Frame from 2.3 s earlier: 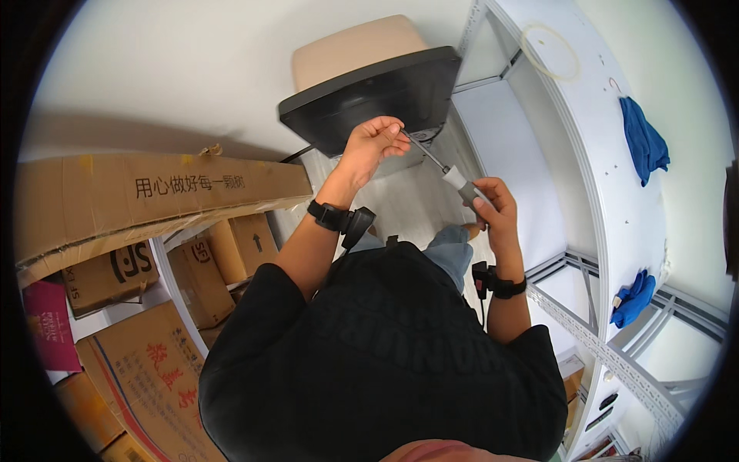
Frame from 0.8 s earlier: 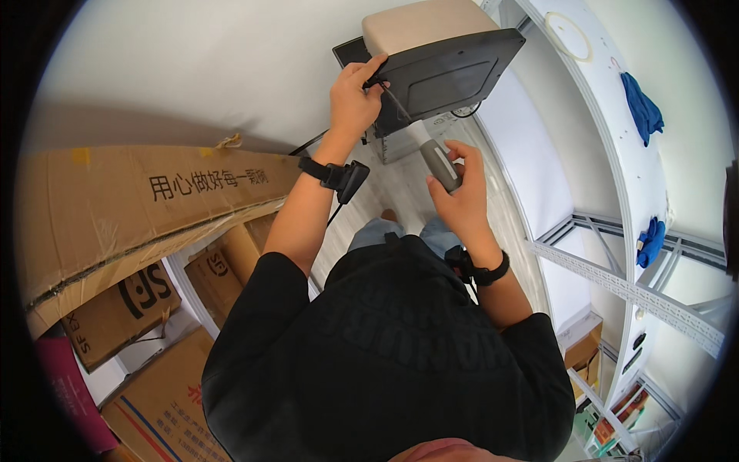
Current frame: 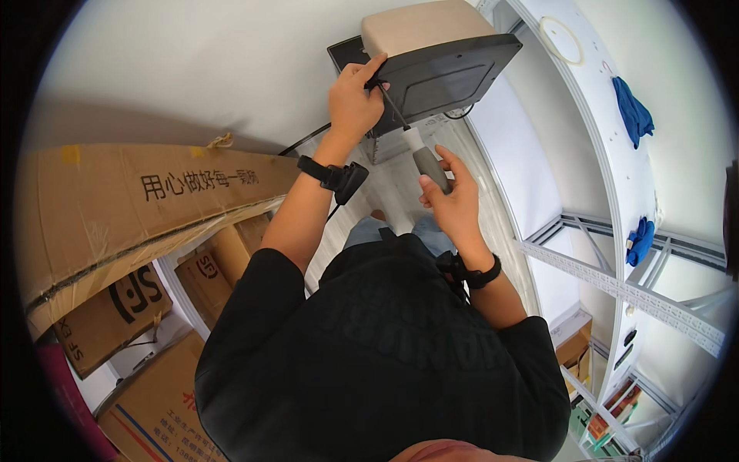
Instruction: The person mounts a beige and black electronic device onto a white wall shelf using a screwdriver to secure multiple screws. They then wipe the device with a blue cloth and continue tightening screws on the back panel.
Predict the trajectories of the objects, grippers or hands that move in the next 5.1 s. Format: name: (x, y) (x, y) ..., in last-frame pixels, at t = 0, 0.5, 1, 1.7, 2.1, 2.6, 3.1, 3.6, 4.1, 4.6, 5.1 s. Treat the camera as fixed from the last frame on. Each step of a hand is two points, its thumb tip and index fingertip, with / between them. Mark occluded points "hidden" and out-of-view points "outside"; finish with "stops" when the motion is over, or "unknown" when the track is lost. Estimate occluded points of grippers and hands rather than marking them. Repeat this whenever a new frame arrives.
gray-handled screwdriver: (419, 148) (417, 147) (416, 150) (409, 152) (414, 149) (425, 149) (427, 152) (436, 157) (456, 157) (562, 166) (614, 198)
left hand: (378, 85)/(384, 57) (374, 88)/(379, 53) (374, 87)/(377, 51) (370, 87)/(376, 52) (373, 85)/(376, 52) (373, 82)/(376, 52) (373, 78)/(381, 57) (374, 81)/(381, 57) (377, 84)/(378, 57) (534, 102)/(535, 98) (606, 131)/(606, 127)
right hand: (424, 175)/(433, 155) (420, 164)/(431, 153) (422, 162)/(422, 157) (420, 158)/(412, 156) (431, 150)/(418, 148) (444, 151)/(427, 146) (445, 155)/(429, 149) (455, 161)/(440, 156) (475, 163)/(460, 157) (570, 184)/(562, 169) (614, 212)/(613, 200)

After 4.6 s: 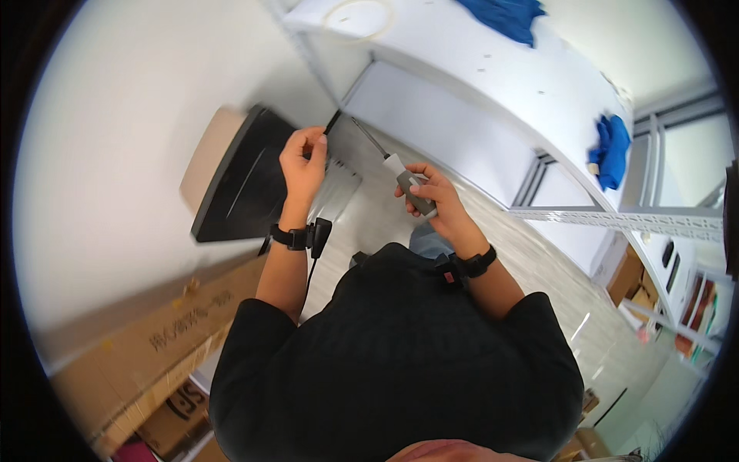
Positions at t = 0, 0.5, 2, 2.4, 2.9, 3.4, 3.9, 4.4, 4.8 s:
gray-handled screwdriver: (400, 171) (525, 139) (403, 166) (317, 231) (302, 261) (296, 257) (286, 253) stops
small metal screw: (480, 69) (480, 69) (339, 152) (277, 219) (266, 249) (256, 228) (252, 228) stops
left hand: (323, 136)/(323, 129) (475, 63)/(474, 57) (330, 151)/(338, 151) (272, 217)/(279, 217) (261, 248)/(267, 246) (256, 232)/(262, 237) (253, 226)/(242, 218) stops
right hand: (416, 186)/(408, 169) (533, 157)/(528, 140) (422, 181)/(406, 162) (333, 243)/(319, 224) (310, 269)/(308, 256) (302, 265)/(303, 254) (291, 262)/(293, 250) (289, 261)/(294, 259) (288, 260)/(295, 257)

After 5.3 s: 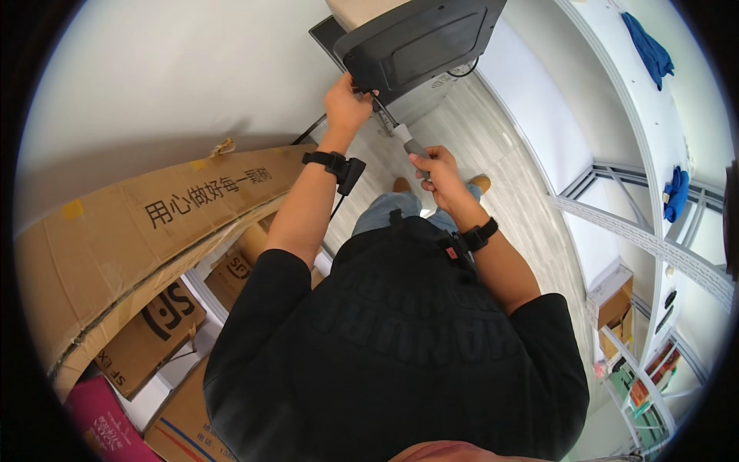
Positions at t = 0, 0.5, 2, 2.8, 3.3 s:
gray-handled screwdriver: (406, 139) (410, 136) (429, 141) (571, 142) (627, 175)
left hand: (374, 93)/(365, 81) (368, 95)/(361, 79) (368, 91)/(359, 80) (509, 101)/(508, 97) (623, 89)/(624, 82)
right hand: (420, 147)/(415, 155) (421, 141)/(417, 149) (443, 146)/(439, 149) (579, 152)/(572, 149) (630, 187)/(626, 182)

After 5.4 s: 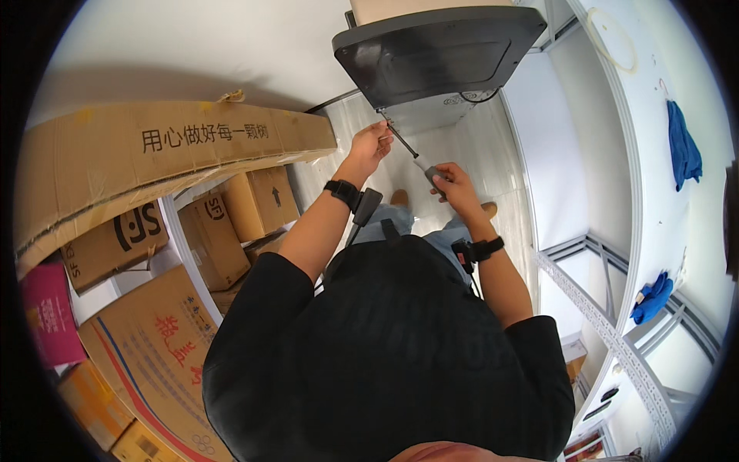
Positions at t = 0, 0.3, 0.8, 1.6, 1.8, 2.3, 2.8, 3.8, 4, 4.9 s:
gray-handled screwdriver: (426, 167) (402, 162) (399, 155) (396, 154) stops
small metal screw: (387, 124) (381, 114) (381, 108) (379, 106) (380, 107) (380, 107) (380, 107) (379, 106) hidden hidden
left hand: (384, 122)/(387, 124) (380, 112)/(381, 114) (378, 112)/(377, 111) (376, 108)/(372, 98) stops
right hand: (434, 177)/(435, 169) (406, 170)/(407, 165) (402, 165)/(403, 162) (394, 168)/(407, 161) (403, 163)/(404, 162) (400, 161)/(400, 164) (401, 160)/(399, 167) (394, 158)/(395, 165) (390, 159)/(394, 165) (403, 152)/(397, 164)

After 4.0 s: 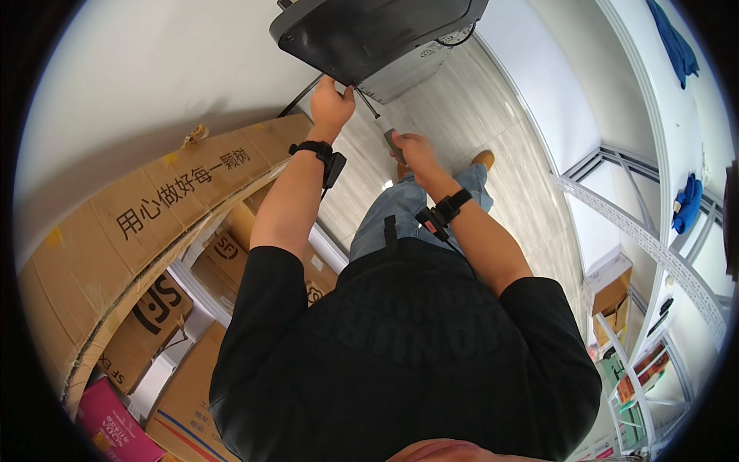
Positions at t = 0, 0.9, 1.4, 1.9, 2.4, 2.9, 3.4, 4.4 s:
gray-handled screwdriver: (387, 129) (387, 125) (396, 129) (434, 142) (546, 150) (639, 186) (660, 197) (644, 145)
small metal screw: hidden hidden hidden hidden (679, 126) (679, 126) (673, 125) (639, 90)
left hand: (350, 88)/(340, 77) (348, 86)/(337, 76) (349, 85)/(338, 73) (350, 84)/(336, 68) (429, 97)/(423, 92) (642, 115)/(642, 108) (665, 126)/(666, 118) (620, 78)/(619, 79)
right hand: (387, 136)/(392, 140) (398, 124)/(395, 138) (408, 123)/(403, 136) (449, 139)/(442, 151) (560, 150)/(549, 158) (641, 196)/(636, 193) (661, 205)/(657, 204) (649, 155)/(646, 148)

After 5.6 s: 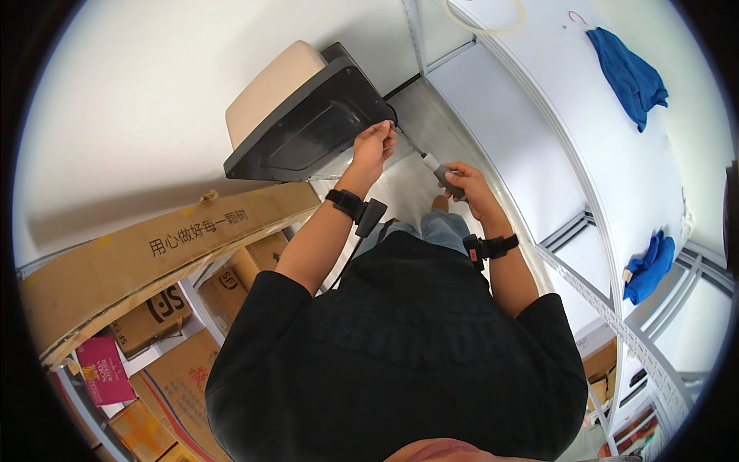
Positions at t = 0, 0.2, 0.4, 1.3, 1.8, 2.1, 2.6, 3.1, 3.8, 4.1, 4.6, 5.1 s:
gray-handled screwdriver: (436, 166) (435, 157) (434, 149) (415, 148) stops
small metal screw: (393, 124) (390, 111) hidden hidden hidden hidden (384, 100) stops
left hand: (385, 122)/(391, 125) (392, 119)/(395, 123) (395, 133)/(391, 122) (378, 92)/(371, 89) (386, 104)/(387, 100) (379, 174)/(378, 167) (390, 125)/(395, 109) (390, 118)/(390, 110) (396, 116)/(392, 110) stops
right hand: (447, 172)/(441, 169) (446, 163)/(439, 160) (443, 157)/(437, 154) (419, 158)/(419, 154) (410, 158)/(421, 148) (412, 161)/(421, 148) (414, 159)/(422, 148) (414, 158)/(428, 145) (418, 147)/(418, 147) stops

